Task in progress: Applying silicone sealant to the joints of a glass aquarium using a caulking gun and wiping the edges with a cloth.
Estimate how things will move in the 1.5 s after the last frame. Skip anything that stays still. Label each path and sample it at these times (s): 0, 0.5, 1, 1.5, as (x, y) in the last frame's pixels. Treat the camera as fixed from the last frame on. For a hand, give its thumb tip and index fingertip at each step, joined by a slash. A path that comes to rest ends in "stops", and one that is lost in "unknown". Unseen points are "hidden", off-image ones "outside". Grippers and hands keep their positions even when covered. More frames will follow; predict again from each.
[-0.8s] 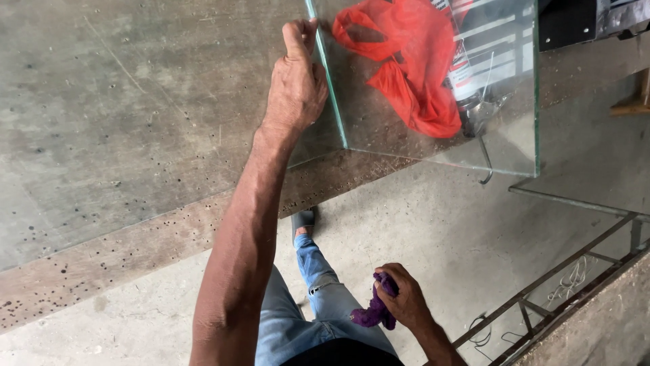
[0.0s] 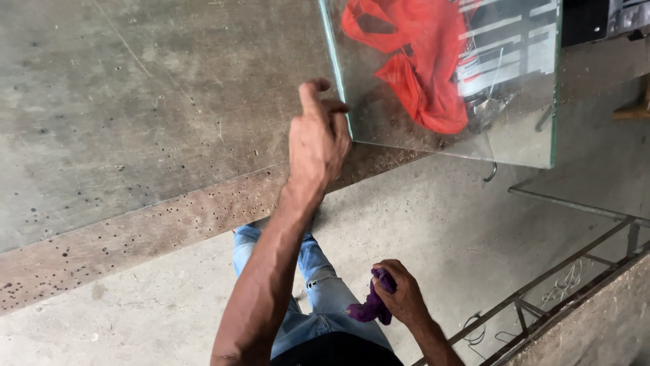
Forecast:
left hand: (326, 113)/(325, 85) (311, 10)/(312, 10) (328, 90)/(327, 40) (347, 167)/(340, 128)

